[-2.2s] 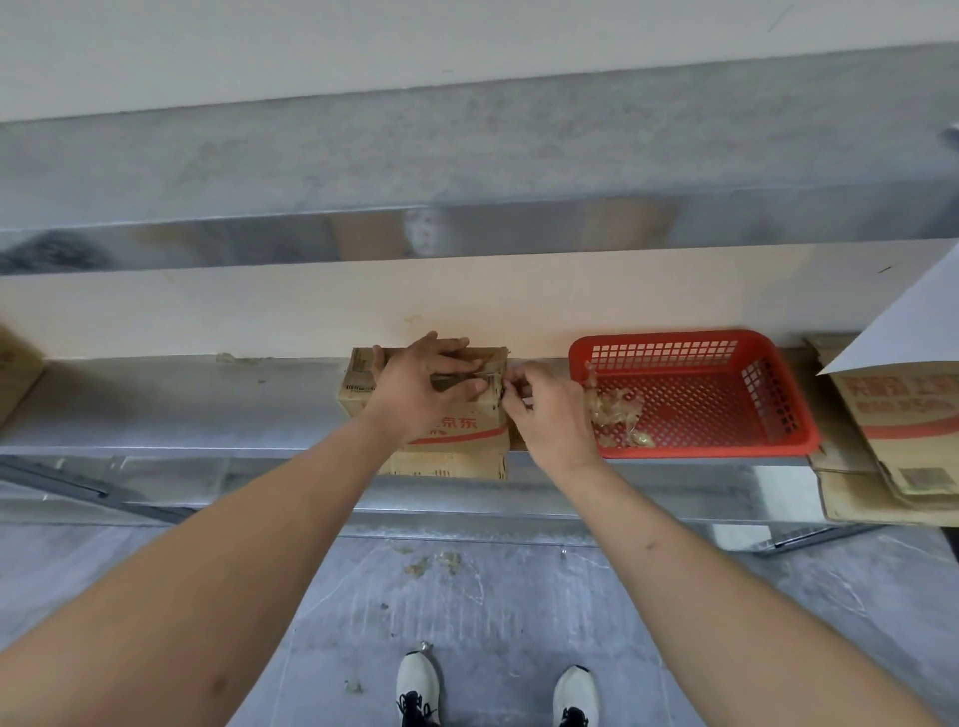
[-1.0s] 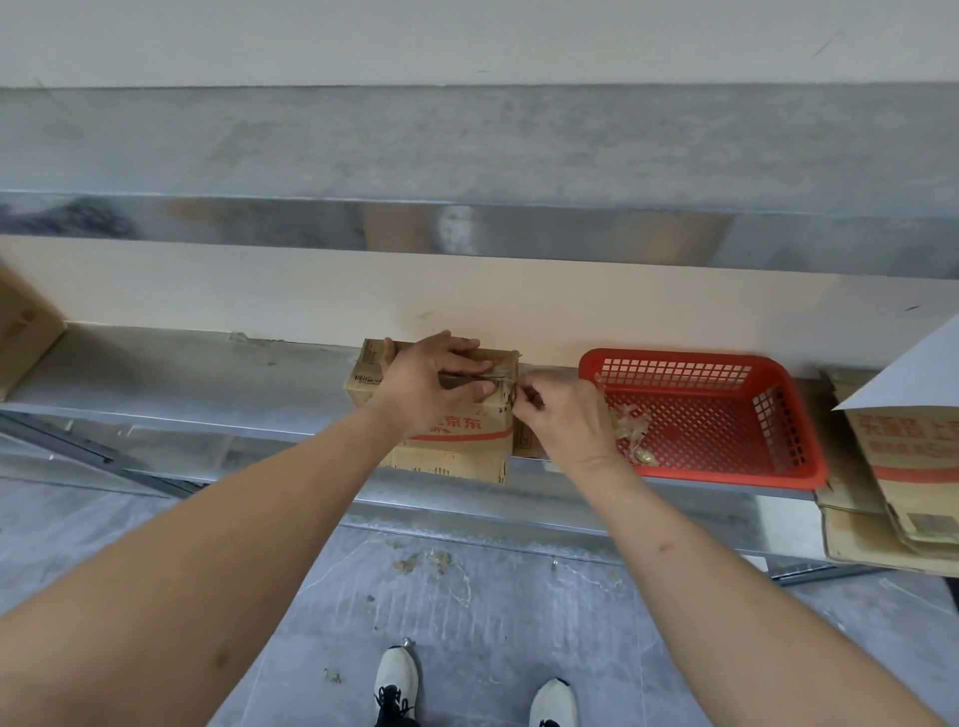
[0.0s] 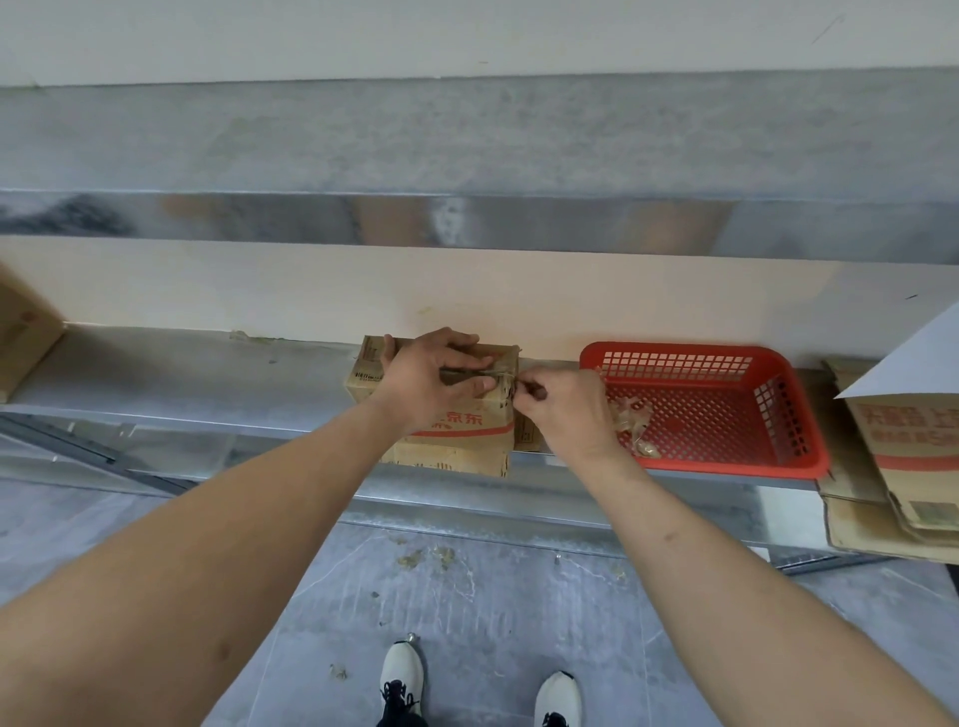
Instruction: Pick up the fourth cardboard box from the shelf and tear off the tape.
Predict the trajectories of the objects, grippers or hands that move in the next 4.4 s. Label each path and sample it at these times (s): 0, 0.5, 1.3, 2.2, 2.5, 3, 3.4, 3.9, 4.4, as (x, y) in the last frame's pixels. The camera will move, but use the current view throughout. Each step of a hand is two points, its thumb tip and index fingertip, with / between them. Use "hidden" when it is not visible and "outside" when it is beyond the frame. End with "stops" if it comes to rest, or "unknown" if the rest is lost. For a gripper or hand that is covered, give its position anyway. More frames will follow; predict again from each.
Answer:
small cardboard box with red stripe and white label: (437, 402) (439, 402) (439, 404) (441, 401) (440, 403) (440, 402) (439, 402) (440, 405) (422, 414)
strip of clear packing tape: (509, 381) (512, 382) (514, 382) (514, 381) (514, 379) (515, 382) (512, 380) (521, 374) (482, 374)
left hand: (494, 375)/(489, 361) (504, 372)/(495, 357) (497, 377)/(492, 360) (499, 375)/(495, 354) (496, 380)/(494, 356) (525, 405)/(493, 332) (518, 397)/(499, 340) (517, 397)/(496, 341) (484, 423)/(481, 363)
right hand: (521, 390)/(522, 401) (524, 389)/(509, 384) (529, 394)/(536, 391) (539, 380)/(528, 378) (547, 383)/(528, 379) (531, 395)/(522, 383) (540, 389)/(521, 381) (552, 373)/(532, 378) (497, 371)/(486, 361)

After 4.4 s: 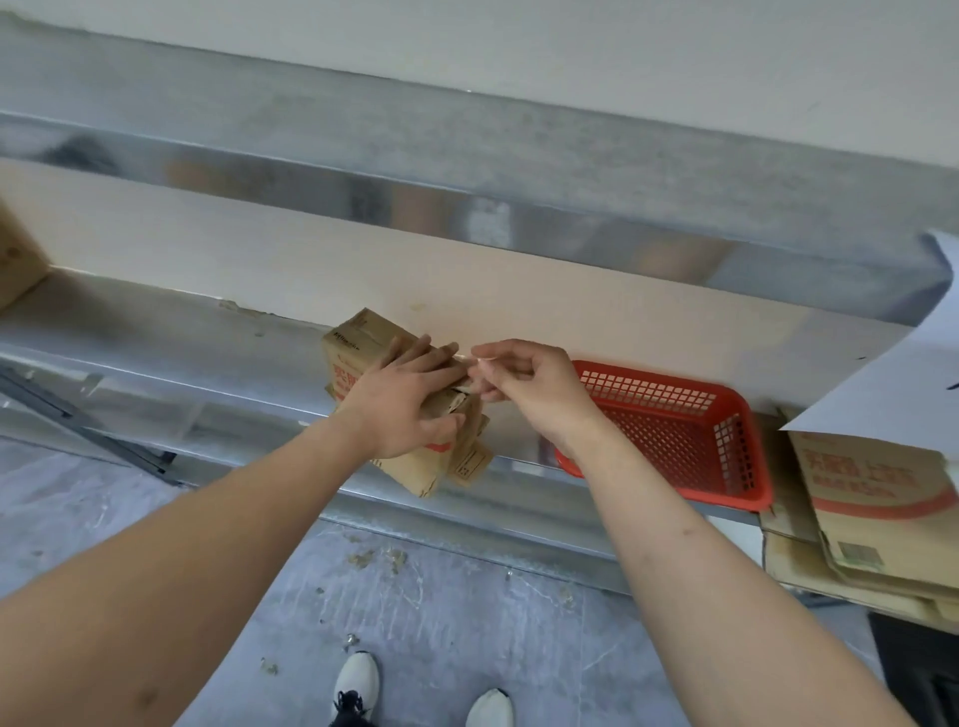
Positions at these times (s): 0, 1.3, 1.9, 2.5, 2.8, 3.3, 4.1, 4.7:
small cardboard box with red stripe and white label: (405, 400) (382, 386) (462, 405) (450, 402) (456, 401) (429, 400) (425, 397) (416, 398)
strip of clear packing tape: (468, 369) (416, 419) (420, 393) (434, 376) (427, 370) (406, 349) (415, 352) (451, 356)
left hand: (463, 415)/(467, 361) (416, 446)/(370, 340) (392, 399)/(412, 365) (411, 392)/(418, 351) (440, 431)/(416, 344) (383, 395)/(416, 327) (397, 374)/(407, 323) (392, 371)/(417, 329)
right hand: (482, 369)/(473, 358) (424, 412)/(433, 418) (422, 380)/(429, 394) (452, 347)/(455, 357) (436, 371)/(424, 367) (407, 363)/(413, 350) (426, 361)/(417, 333) (455, 351)/(459, 355)

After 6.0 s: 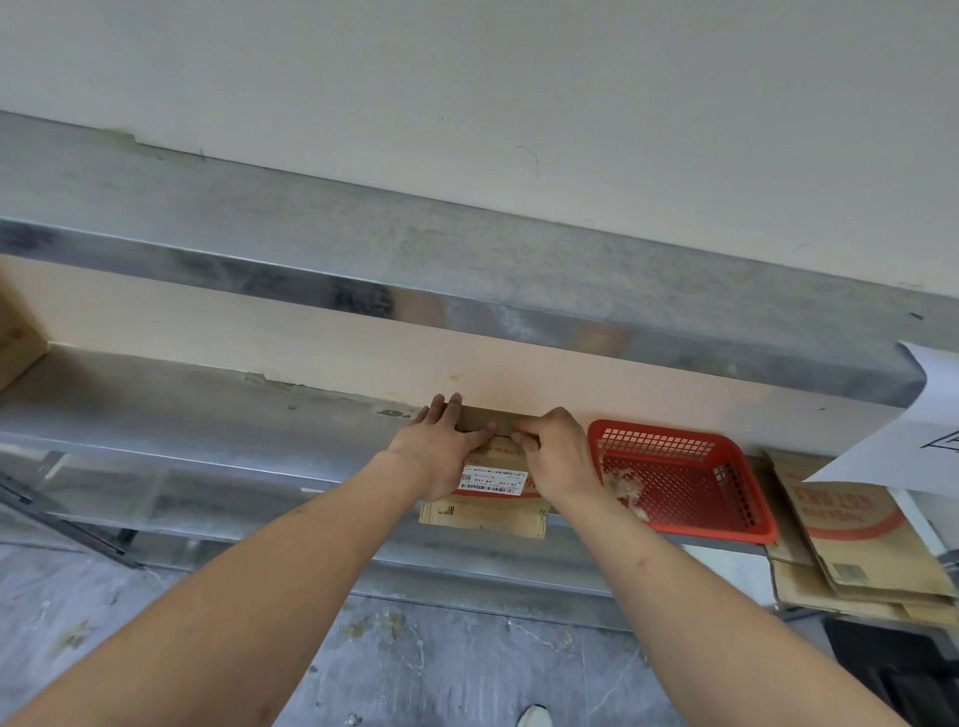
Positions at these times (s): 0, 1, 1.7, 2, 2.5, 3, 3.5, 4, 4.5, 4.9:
small cardboard box with red stripe and white label: (484, 468) (487, 463) (491, 464) (494, 464) (494, 463) (500, 461) (503, 460) (507, 460) (514, 463) (522, 465)
strip of clear packing tape: (511, 430) (516, 429) (552, 428) (536, 431) (535, 432) (555, 429) (571, 437) (577, 455) stops
left hand: (459, 457)/(493, 416) (480, 439)/(493, 413) (479, 441)/(494, 414) (476, 441)/(493, 416) (480, 451)/(488, 434) (517, 455)/(540, 420) (529, 459)/(558, 424) (540, 469)/(557, 439) (543, 465)/(577, 425) (550, 459)/(580, 428)
right hand: (520, 431)/(511, 436) (526, 433)/(516, 436) (565, 434)/(566, 422) (548, 435)/(540, 434) (542, 447)/(529, 436) (565, 426)/(560, 433) (579, 438)/(584, 431) (582, 453)/(591, 443) (579, 459)/(592, 458) (581, 461)/(582, 450)

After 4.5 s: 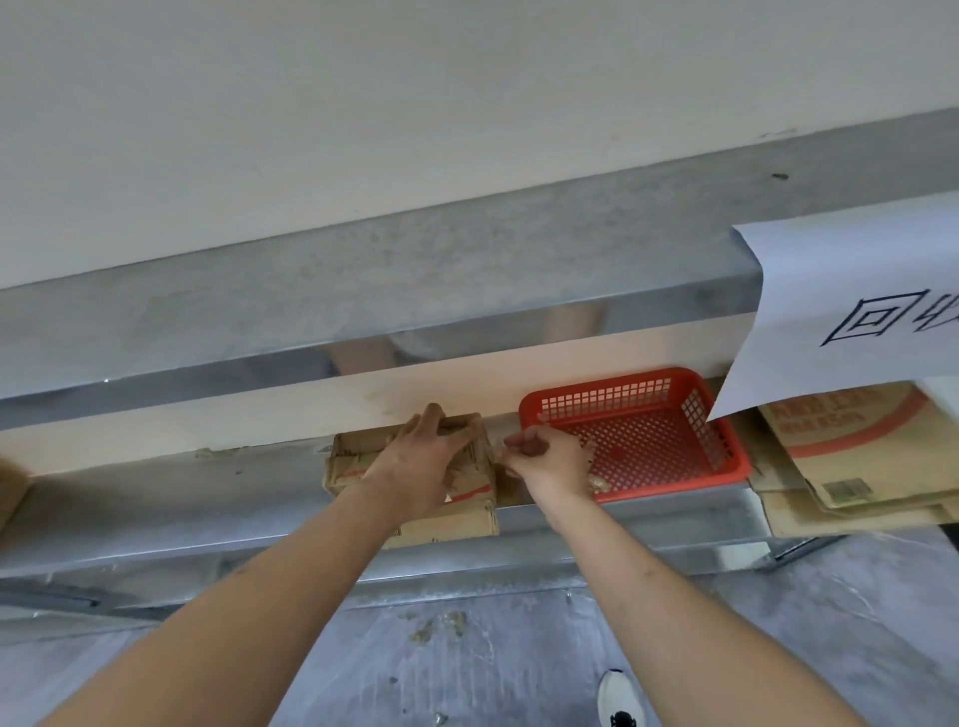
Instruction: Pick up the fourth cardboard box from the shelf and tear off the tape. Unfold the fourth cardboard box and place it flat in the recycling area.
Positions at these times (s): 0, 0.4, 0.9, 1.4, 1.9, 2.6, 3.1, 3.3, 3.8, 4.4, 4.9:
small cardboard box with red stripe and white label: (412, 480) (419, 481) (419, 484) (453, 475) (455, 476) (376, 489) (349, 491) (354, 486) (333, 474) (329, 476) (307, 497)
strip of clear packing tape: (496, 451) (488, 447) (501, 451) (562, 446) hidden hidden hidden hidden hidden hidden hidden
left hand: (446, 472)/(476, 417) (450, 464)/(481, 419) (451, 478)/(478, 416) (493, 467)/(507, 401) (464, 479)/(439, 418) (347, 496)/(324, 470) (300, 513)/(315, 499) (299, 509)/(305, 497) (254, 498)/(238, 484) (269, 508)/(239, 451) (238, 522)/(240, 463)
right hand: (490, 453)/(503, 448) (490, 455)/(488, 442) (502, 448)/(502, 440) (562, 445)/(555, 446) (532, 428)/(528, 420) (420, 436)/(421, 478) (357, 484)/(366, 403) (373, 483)/(377, 404) (407, 400)/(403, 389) (406, 422)/(423, 389) (353, 539)/(387, 467)

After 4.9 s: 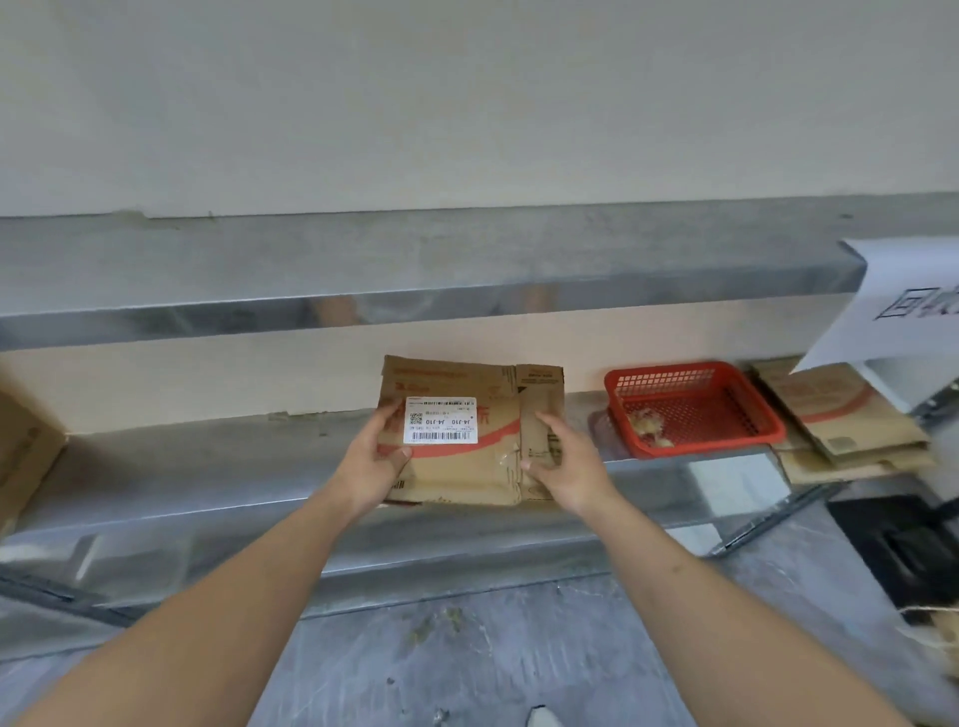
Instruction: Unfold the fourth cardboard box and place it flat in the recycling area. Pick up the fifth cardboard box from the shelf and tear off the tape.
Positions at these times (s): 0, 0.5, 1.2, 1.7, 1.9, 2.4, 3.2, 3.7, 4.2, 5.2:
small cardboard box with red stripe and white label: (470, 432) (648, 474) outside outside outside (940, 411) (861, 405) (880, 397) outside hidden
left hand: (406, 453)/(403, 402) (574, 494)/(567, 421) (907, 581)/(882, 491) (914, 495)/(891, 431) (906, 473)/(878, 414) (884, 435)/(850, 404) (845, 428)/(816, 403) (860, 420)/(831, 389) (923, 427)/(879, 399) outside/(834, 652)
right hand: (518, 465)/(536, 410) (691, 544)/(768, 460) outside outside outside outside/(945, 399) (882, 426)/(858, 397) (893, 423)/(867, 393) outside/(926, 391) outside/(899, 584)

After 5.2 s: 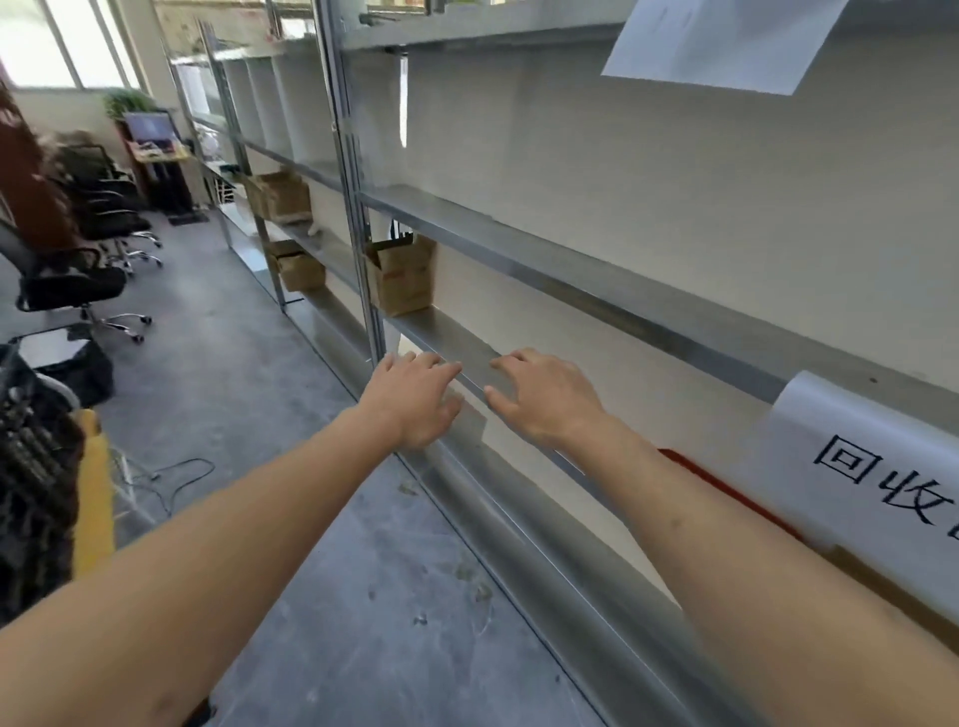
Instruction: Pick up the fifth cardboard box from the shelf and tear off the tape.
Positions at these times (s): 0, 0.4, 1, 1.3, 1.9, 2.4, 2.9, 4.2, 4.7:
open brown cardboard box with raised flaps: (402, 274) (402, 274) (402, 274) (402, 274) (396, 273) (408, 282) (415, 291) (481, 341) (515, 363)
left hand: (462, 393)/(460, 359) (370, 315)/(373, 295) (362, 268)/(362, 260) (352, 262)/(354, 259) (349, 263)/(354, 260) (361, 267)/(366, 261) (362, 272)/(376, 257) (433, 312)/(454, 303) (468, 329)/(488, 322)
right hand: (486, 386)/(498, 369) (394, 310)/(408, 299) (374, 265)/(382, 263) (362, 264)/(374, 262) (366, 267)/(376, 258) (379, 271)/(397, 269) (386, 282)/(399, 276) (451, 333)/(450, 323) (489, 357)/(487, 342)

